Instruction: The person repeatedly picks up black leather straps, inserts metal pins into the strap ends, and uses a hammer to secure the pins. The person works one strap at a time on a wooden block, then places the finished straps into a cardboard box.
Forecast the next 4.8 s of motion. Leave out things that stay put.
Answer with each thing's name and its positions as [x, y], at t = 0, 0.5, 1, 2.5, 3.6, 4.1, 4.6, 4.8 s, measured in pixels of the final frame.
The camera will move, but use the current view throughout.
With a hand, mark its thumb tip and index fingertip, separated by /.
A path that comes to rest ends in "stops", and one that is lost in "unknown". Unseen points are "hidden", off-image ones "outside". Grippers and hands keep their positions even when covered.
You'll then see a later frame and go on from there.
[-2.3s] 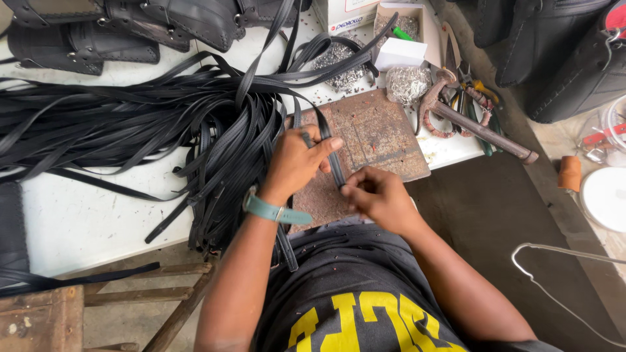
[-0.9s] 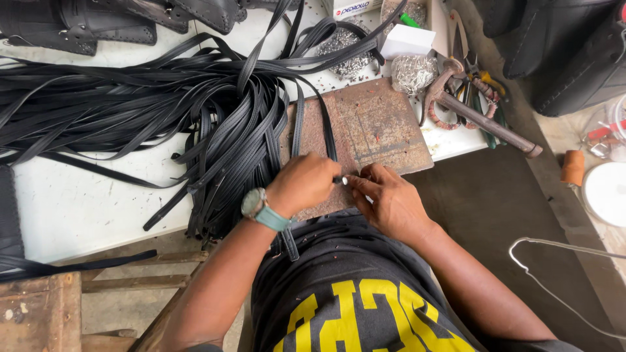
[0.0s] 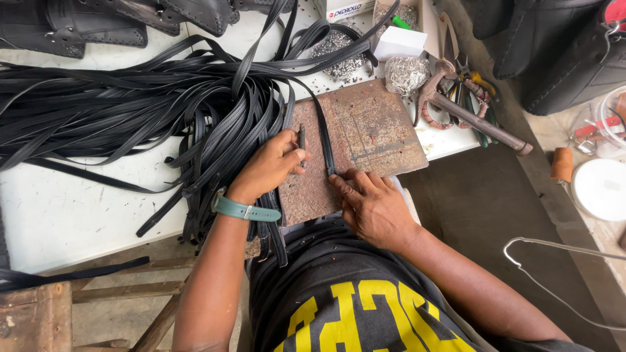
claw hammer: [466, 115] [466, 115] [466, 115] [466, 115] [604, 38] [466, 91] [457, 107] [463, 119]
metal punch tool: [302, 145] [319, 155] [324, 153] [327, 157] [333, 159] [287, 134] [129, 173] [182, 196]
black leather strap: [324, 132] [323, 127] [323, 122] [323, 122] [322, 121] [311, 107] hidden hidden
left hand: [302, 153]/[300, 150] [329, 162]/[323, 155] [328, 164]/[324, 154] [335, 165]/[328, 157] [339, 165]/[335, 153] [300, 134]/[304, 135] [141, 174]/[139, 168] [190, 198]/[185, 189]
right hand: [344, 206]/[332, 175] [345, 209]/[333, 173] [436, 139]/[438, 119] [367, 194]/[358, 167] [500, 115]/[514, 111] [466, 113]/[474, 89] [438, 111]/[444, 89] [365, 68]/[362, 62]

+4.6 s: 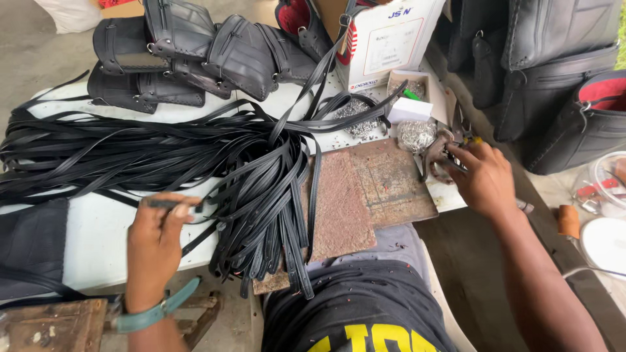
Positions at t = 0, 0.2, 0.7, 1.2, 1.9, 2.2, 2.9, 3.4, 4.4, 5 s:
claw hammer: [462, 164] [468, 176] stops
metal punch tool: [172, 205] [209, 231] [219, 229] [213, 231] [350, 252] [343, 246] [357, 265] [306, 240] [306, 209] [310, 177]
black leather strap: hidden hidden [332, 126] [349, 144] [340, 172] [336, 183] [345, 176] [349, 171] [335, 173] [335, 170]
left hand: [182, 207]/[181, 202] [216, 233]/[213, 225] [232, 229]/[220, 234] [221, 227]/[213, 231] [356, 241]/[344, 236] [355, 237]/[342, 225] [359, 240]/[366, 224] [332, 218]/[333, 220] [331, 200]/[318, 219] [338, 178]/[336, 187]
right hand: [448, 168]/[452, 148] [380, 129]/[377, 124] [332, 138]/[332, 121] [365, 156]/[362, 143] [342, 183]/[341, 163] [341, 187]/[336, 170] [358, 180]/[338, 173] [365, 185]/[352, 161] [345, 235]/[339, 214] [359, 224]/[361, 207]

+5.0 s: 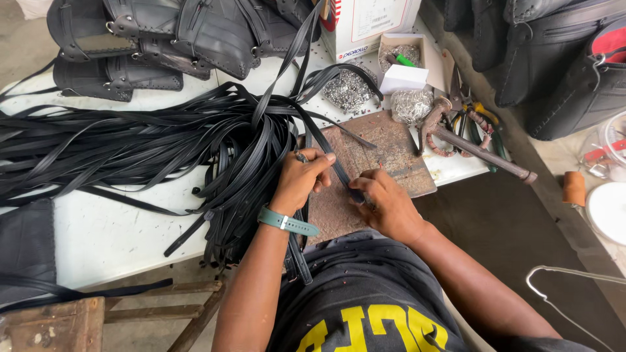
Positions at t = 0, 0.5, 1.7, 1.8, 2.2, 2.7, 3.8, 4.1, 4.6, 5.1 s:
claw hammer: [469, 147] [469, 147] [469, 147] [469, 147] [469, 147] [469, 147] [586, 82] [552, 61] [468, 121] [464, 138]
metal punch tool: [302, 158] [323, 194] [312, 170] [305, 168] [320, 178] [328, 183] [346, 185] [344, 185] [293, 166] [245, 165]
black leather strap: [328, 150] [329, 154] [330, 156] [330, 158] [331, 155] [331, 156] [329, 149] [329, 146] [316, 137] hidden
left hand: [331, 157]/[330, 166] [341, 194]/[332, 189] [332, 180]/[326, 177] [322, 175]/[318, 167] [333, 187]/[322, 178] [341, 191]/[331, 181] [345, 196]/[344, 177] [341, 191]/[343, 176] [308, 169]/[314, 169] [244, 173]/[243, 174]
right hand: [356, 204]/[357, 186] [347, 210]/[345, 200] [349, 231]/[341, 202] [350, 231]/[342, 201] [350, 232]/[343, 201] [348, 233]/[341, 202] [548, 83]/[541, 80] [515, 100]/[524, 83] [471, 134]/[475, 113] [457, 144]/[456, 123]

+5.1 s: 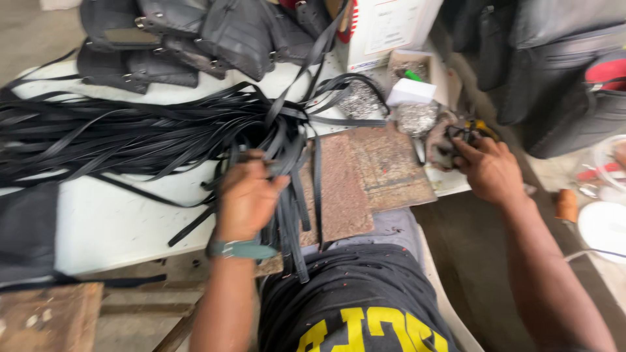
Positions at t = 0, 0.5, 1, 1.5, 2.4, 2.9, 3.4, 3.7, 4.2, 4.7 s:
claw hammer: [465, 154] [467, 160] [467, 160] [467, 160] [467, 160] [467, 160] [467, 160] [467, 160] [466, 160] [540, 89]
metal punch tool: [254, 161] [219, 201] [175, 209] [254, 212] [330, 189] [329, 175] [315, 176] [327, 180] [333, 179] [343, 185]
black leather strap: [352, 122] [348, 119] [346, 147] [322, 168] [320, 161] [316, 156] stops
left hand: [252, 169]/[252, 170] [229, 204]/[222, 197] [189, 199]/[178, 204] [264, 207]/[261, 200] [335, 199]/[330, 205] [339, 185]/[329, 193] [327, 179]/[324, 177] [336, 183]/[332, 180] [340, 187]/[335, 179] [345, 194]/[341, 182]
right hand: [457, 160]/[457, 140] [372, 126]/[372, 122] [367, 163]/[371, 163] [361, 219]/[351, 210] [352, 234]/[346, 210] [351, 230]/[343, 201] [352, 231]/[344, 199] [352, 229]/[344, 197] [452, 166]/[459, 141] [511, 119]/[524, 119]

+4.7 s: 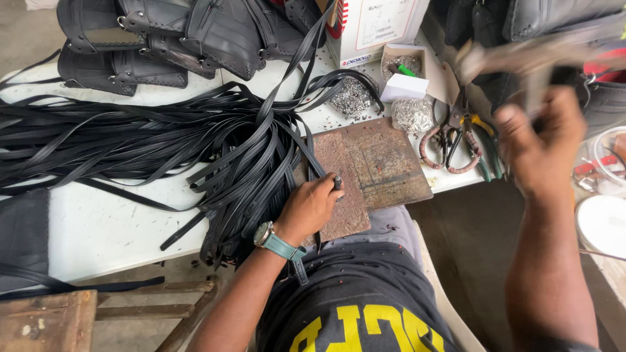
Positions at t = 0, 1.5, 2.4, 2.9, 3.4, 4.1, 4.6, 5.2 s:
claw hammer: [535, 83] [459, 149] [459, 154] stops
metal punch tool: [337, 183] [197, 188] [185, 214] [347, 223] [329, 206] [311, 181] [305, 183] [298, 188]
black leather strap: hidden hidden [325, 168] [316, 158] [316, 170] [317, 169] [320, 178] [331, 158]
left hand: [340, 192]/[336, 180] [209, 186]/[217, 180] [193, 209]/[187, 207] [353, 209]/[342, 193] [325, 208]/[324, 208] [325, 191]/[320, 183] [311, 194]/[312, 189] [316, 190]/[313, 196]
right hand: [506, 113]/[520, 113] [444, 149]/[450, 127] [366, 194]/[344, 170] [349, 191]/[328, 170] [360, 213]/[349, 189] [358, 237]/[342, 207] [351, 222]/[345, 201] [363, 175]/[362, 158]

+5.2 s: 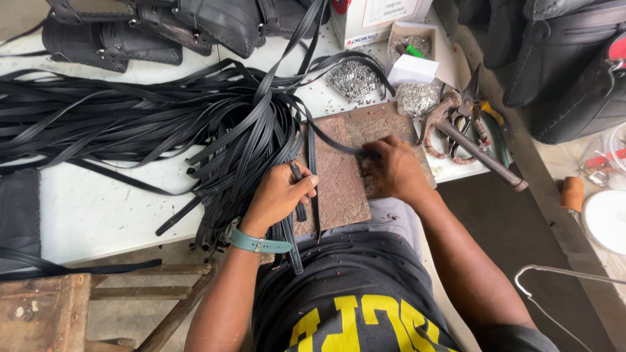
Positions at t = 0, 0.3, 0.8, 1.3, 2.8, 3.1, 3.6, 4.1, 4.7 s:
metal punch tool: [297, 175] [318, 161] [330, 194] [333, 192] [337, 176] [338, 175] [324, 175] [326, 177] [334, 181]
black leather strap: [333, 144] [313, 144] [322, 159] [322, 157] [315, 145] [314, 145] [319, 153] [317, 148] [317, 148]
left hand: [316, 178]/[312, 183] [334, 167]/[319, 169] [345, 207]/[336, 201] [343, 198]/[338, 195] [338, 184]/[325, 188] [341, 184]/[329, 182] [326, 191]/[319, 190] [334, 183]/[329, 171] [340, 189]/[335, 180]
right hand: [365, 162]/[365, 144] [361, 208]/[351, 197] [353, 208]/[349, 195] [349, 208]/[350, 197] [353, 227]/[344, 199] [355, 227]/[345, 200] [352, 228]/[342, 200] [358, 229]/[345, 200] [371, 225]/[355, 205]

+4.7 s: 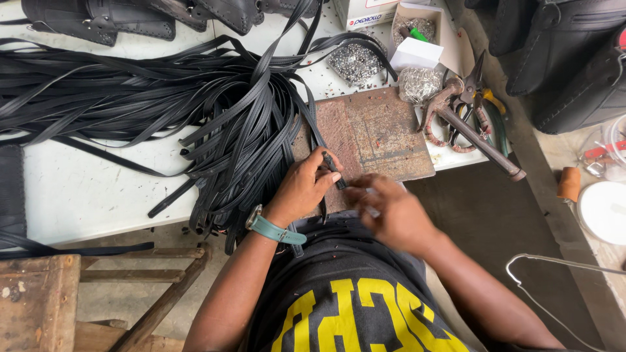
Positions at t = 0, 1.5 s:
claw hammer: [467, 132] outside
right hand: [368, 212]/[352, 191] [473, 171]/[481, 167]

